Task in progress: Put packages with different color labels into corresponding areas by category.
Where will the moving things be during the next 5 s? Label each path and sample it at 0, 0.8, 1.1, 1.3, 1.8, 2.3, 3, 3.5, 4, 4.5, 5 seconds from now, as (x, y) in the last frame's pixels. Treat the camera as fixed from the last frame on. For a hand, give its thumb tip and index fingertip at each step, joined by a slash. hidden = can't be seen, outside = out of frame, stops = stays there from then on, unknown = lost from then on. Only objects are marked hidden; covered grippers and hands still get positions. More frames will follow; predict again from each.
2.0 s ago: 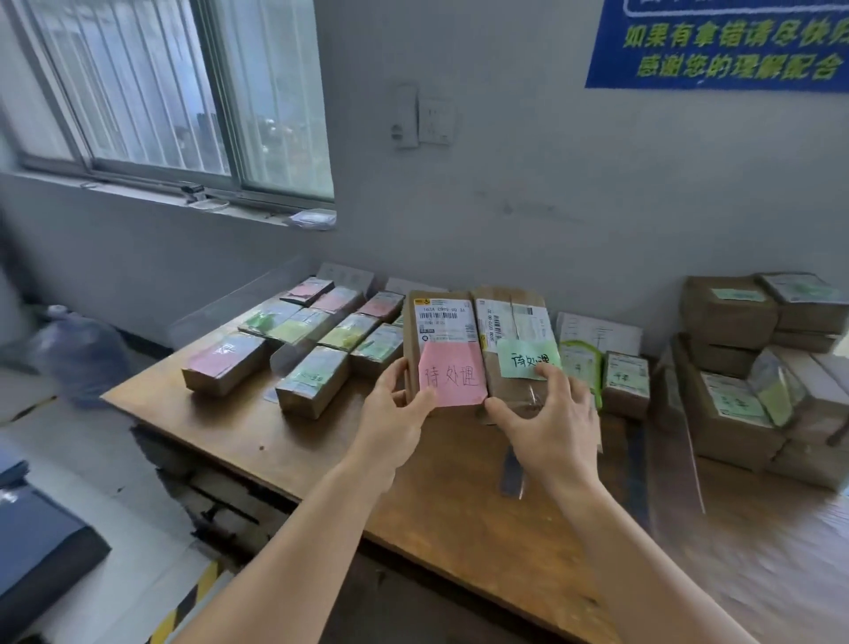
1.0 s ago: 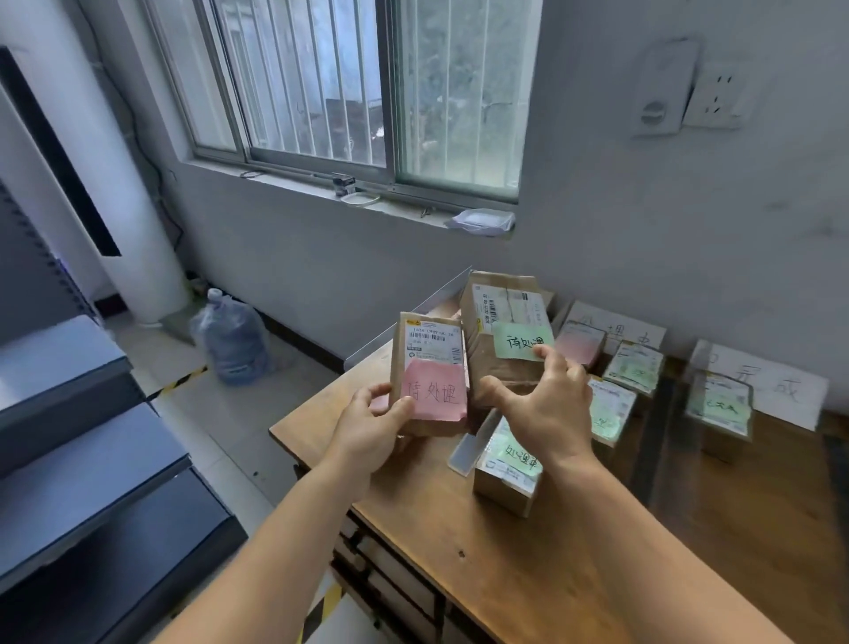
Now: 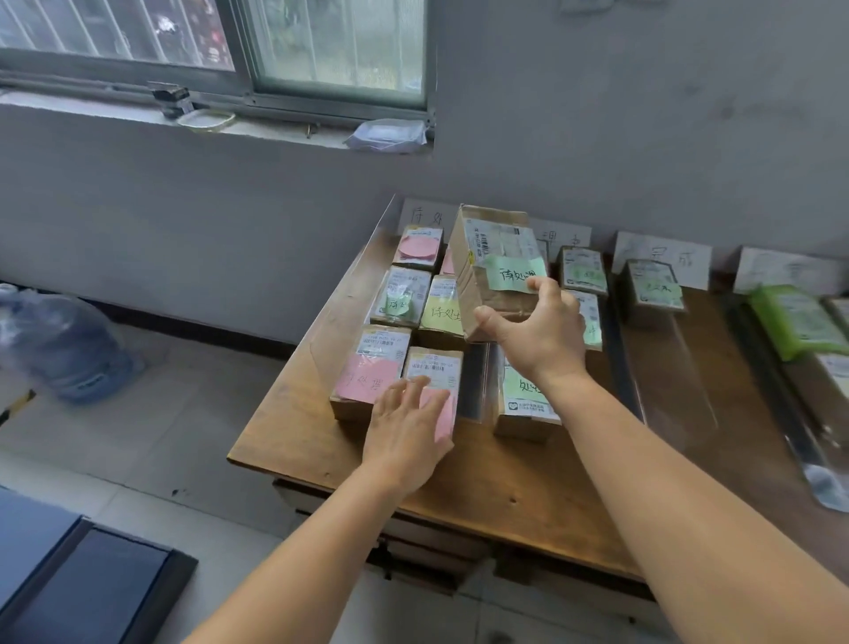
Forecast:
taped cardboard box with green 待处理 note: (497, 270) (453, 262) (430, 278) (432, 285) (430, 278) stops
left hand: (450, 429)/(446, 382) (428, 284)/(434, 270) (411, 284)/(415, 271) (409, 314)/(414, 296) (440, 320)/(436, 272) (595, 384)/(590, 316) outside outside outside outside outside
right hand: (479, 306)/(528, 276) (434, 287)/(481, 265) (427, 291)/(441, 278) (429, 312)/(442, 300) (462, 316)/(490, 268) (632, 392)/(689, 337) outside outside outside outside outside

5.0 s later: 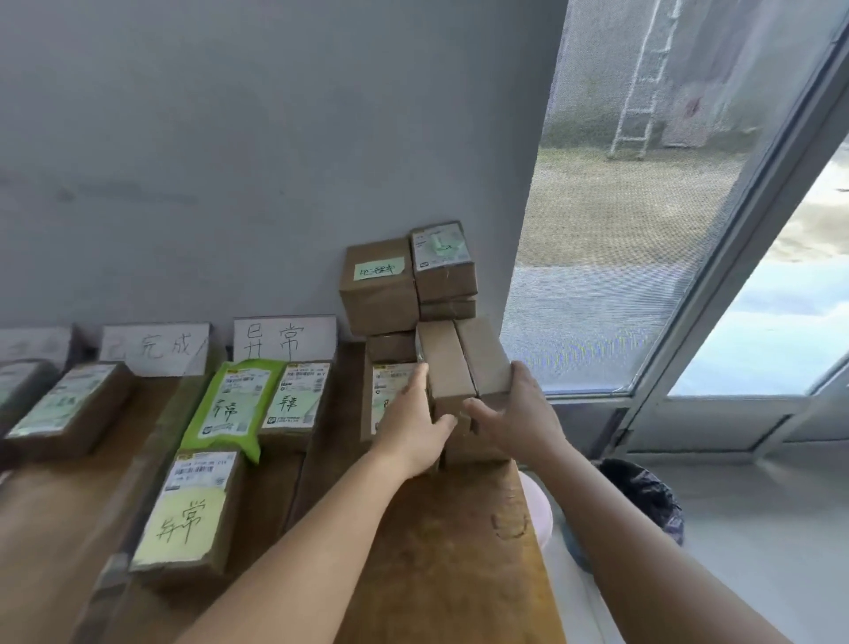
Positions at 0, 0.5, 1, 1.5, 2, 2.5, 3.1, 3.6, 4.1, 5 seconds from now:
cardboard box with yellow 异常 note: (444, 367) (420, 410) (417, 571) (395, 618) (397, 611) (395, 559) (209, 503) (241, 523) (252, 540) (260, 509)
cardboard box with pink 已完成 note: (486, 359) (477, 400) (486, 574) (487, 590) (483, 591) (495, 535) (351, 447) (350, 430) (340, 431) (314, 389)
left hand: (453, 409)/(425, 355) (419, 457)/(388, 414) outside/(391, 606) outside outside/(343, 639) outside/(326, 584) (132, 594)/(121, 553) (191, 561)/(181, 536) (229, 573)/(218, 528) (248, 464)/(231, 431)
right hand: (463, 401)/(500, 377) (443, 466)/(498, 420) outside/(511, 596) outside outside (517, 638)/(516, 579) (345, 545)/(370, 472) (346, 484)/(384, 434) (335, 469)/(368, 432) (317, 416)/(341, 389)

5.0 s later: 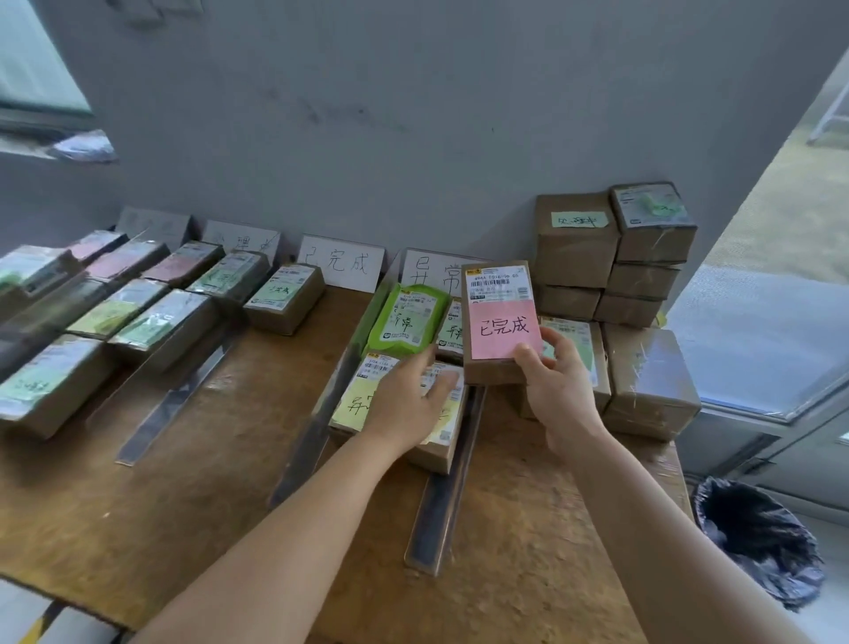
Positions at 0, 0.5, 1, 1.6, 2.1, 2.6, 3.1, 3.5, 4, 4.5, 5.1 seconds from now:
cardboard box with pink 已完成 note: (501, 320) (376, 274) (296, 300) (328, 311) stops
large plain box with green 处理中 note: (574, 238) (574, 238) (574, 238) (574, 238) (574, 238) (574, 238) (574, 238) (574, 238) (572, 234) (572, 234) (584, 277)
cardboard box with curled green note: (653, 220) (653, 220) (653, 220) (653, 220) (653, 220) (653, 220) (653, 220) (653, 220) (645, 223) (644, 221) (680, 276)
left hand: (456, 367)/(433, 338) (348, 315)/(336, 285) (252, 324)/(264, 309) (286, 323)/(294, 292) (287, 324)/(287, 285) (317, 308)/(320, 255) (452, 322)/(450, 264) (549, 284)/(535, 232) (569, 238)/(535, 210) (569, 237)/(537, 222) (574, 301)/(544, 271)
right hand: (520, 341)/(537, 324) (384, 296)/(400, 275) (287, 320)/(305, 321) (314, 331)/(320, 306) (304, 326)/(325, 286) (327, 316)/(363, 265) (471, 332)/(515, 276) (581, 296)/(624, 250) (650, 234)/(700, 214) (654, 221)/(687, 221) (713, 295)/(739, 304)

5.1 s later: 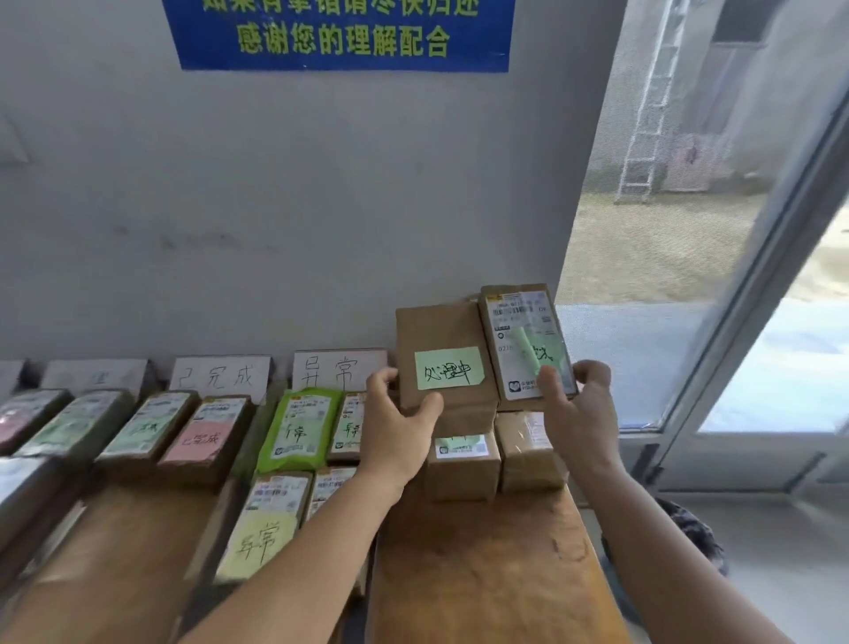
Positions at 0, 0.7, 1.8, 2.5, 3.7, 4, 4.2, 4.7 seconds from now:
large plain box with green 处理中 note: (444, 368) outside outside outside outside outside outside outside
cardboard box with curled green note: (527, 345) (588, 622) (588, 600) outside (213, 574) outside outside (65, 544)
left hand: (439, 392)/(409, 370) outside/(413, 602) (561, 637)/(540, 607) outside/(417, 643) outside outside outside outside
right hand: (545, 365)/(566, 367) outside outside outside outside/(252, 597) outside outside (72, 555)/(120, 522)

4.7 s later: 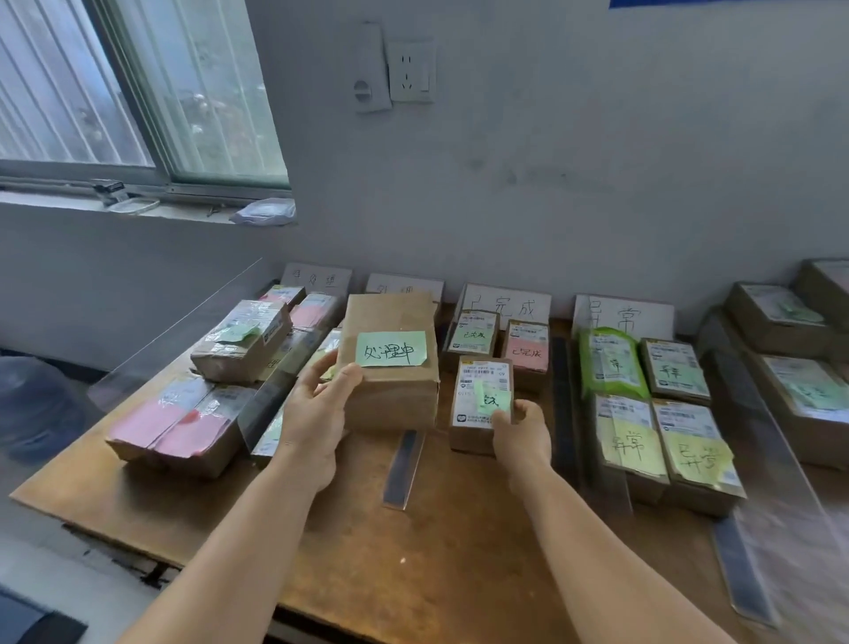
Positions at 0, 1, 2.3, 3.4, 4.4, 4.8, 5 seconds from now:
large plain box with green 处理中 note: (389, 359) (363, 409) (358, 433) stops
cardboard box with curled green note: (482, 402) (465, 391) stops
left hand: (359, 366)/(346, 346) (331, 419)/(324, 401) (321, 459)/(324, 401) outside/(828, 528) outside outside/(831, 300) (844, 340)/(814, 298)
right hand: (503, 410)/(521, 396) (353, 457)/(364, 390) (340, 463)/(360, 399) outside outside outside outside

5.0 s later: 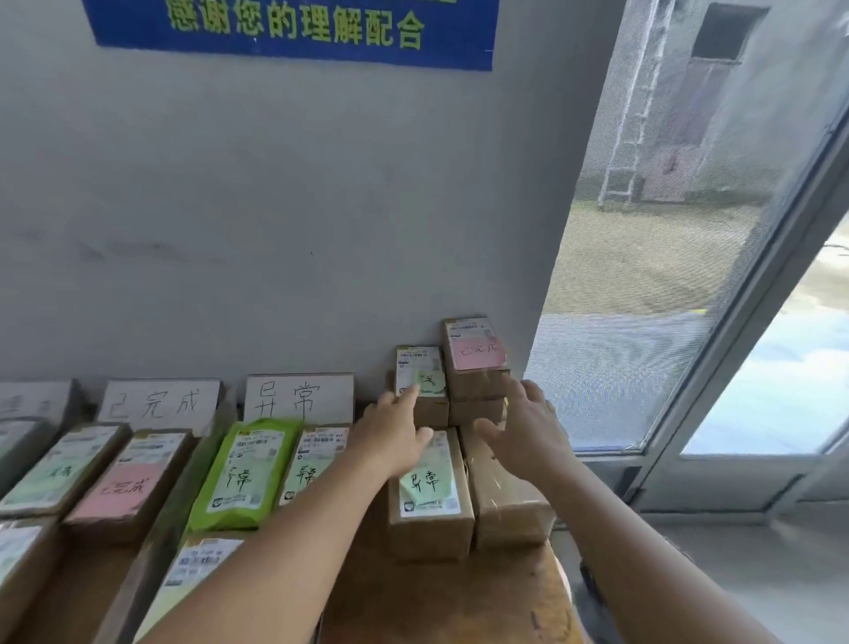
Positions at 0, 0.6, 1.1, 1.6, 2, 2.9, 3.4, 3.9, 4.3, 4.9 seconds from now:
small box with green 已完成 note: (421, 381) (419, 371) (417, 374) (419, 375) (417, 376) (248, 383) outside outside outside outside
small box with pink 已完成 note: (475, 356) (473, 348) (475, 350) (488, 346) (490, 348) (347, 361) (92, 490) outside outside (47, 627)
left hand: (429, 423)/(414, 375) (451, 395)/(426, 362) (449, 401)/(400, 374) (458, 395)/(402, 376) (449, 397)/(402, 379) (282, 437)/(189, 392) outside outside outside outside
right hand: (477, 418)/(499, 373) (451, 375)/(490, 343) (447, 369)/(493, 343) (472, 369)/(513, 344) (475, 374)/(514, 349) (308, 421)/(390, 360) outside/(127, 482) outside/(12, 617) outside outside

